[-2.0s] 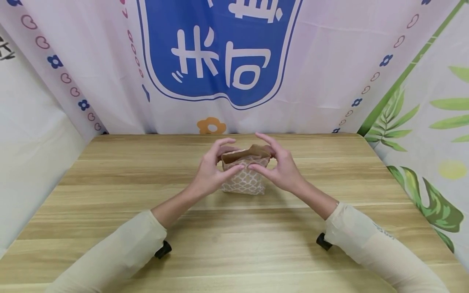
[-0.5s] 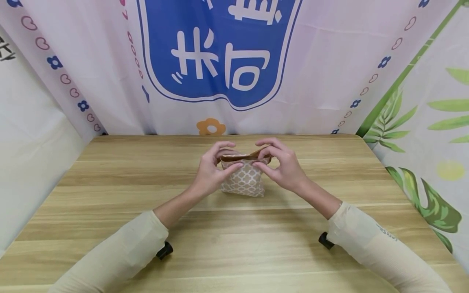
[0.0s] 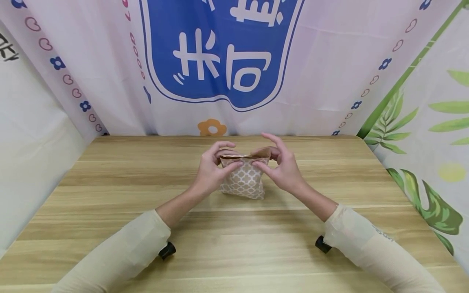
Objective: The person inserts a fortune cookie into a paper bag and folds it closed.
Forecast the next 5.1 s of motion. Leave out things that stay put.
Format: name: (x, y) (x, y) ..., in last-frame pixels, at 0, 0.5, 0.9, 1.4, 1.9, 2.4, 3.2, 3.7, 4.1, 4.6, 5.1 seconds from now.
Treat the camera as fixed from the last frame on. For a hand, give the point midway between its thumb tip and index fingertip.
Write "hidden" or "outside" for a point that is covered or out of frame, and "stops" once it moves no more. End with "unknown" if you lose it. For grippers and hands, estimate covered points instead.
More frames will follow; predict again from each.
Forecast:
patterned paper bag: (244, 175) (245, 178) (244, 182) (246, 185) (246, 184) (247, 183) (246, 186) stops
right hand: (251, 149) (252, 148) (251, 150) (250, 150) (250, 151) (249, 157) (251, 157) (252, 158) (253, 162) (254, 162) (252, 159)

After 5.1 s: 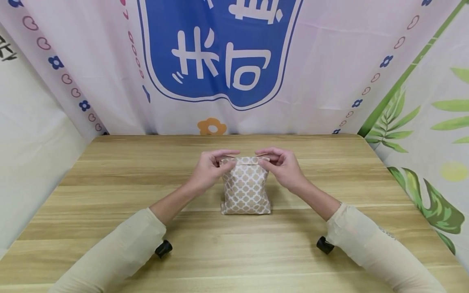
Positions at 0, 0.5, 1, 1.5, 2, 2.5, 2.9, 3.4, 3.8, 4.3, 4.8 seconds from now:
left hand: (232, 159) (236, 163) (236, 165) (247, 164) (249, 164) (250, 164) (245, 165) (240, 166) (238, 166) (235, 166) (231, 166)

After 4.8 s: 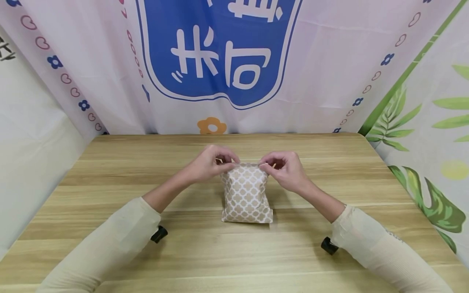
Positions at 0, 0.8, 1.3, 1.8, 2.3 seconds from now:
left hand: (231, 166) (226, 166) (223, 167) (221, 168) unknown

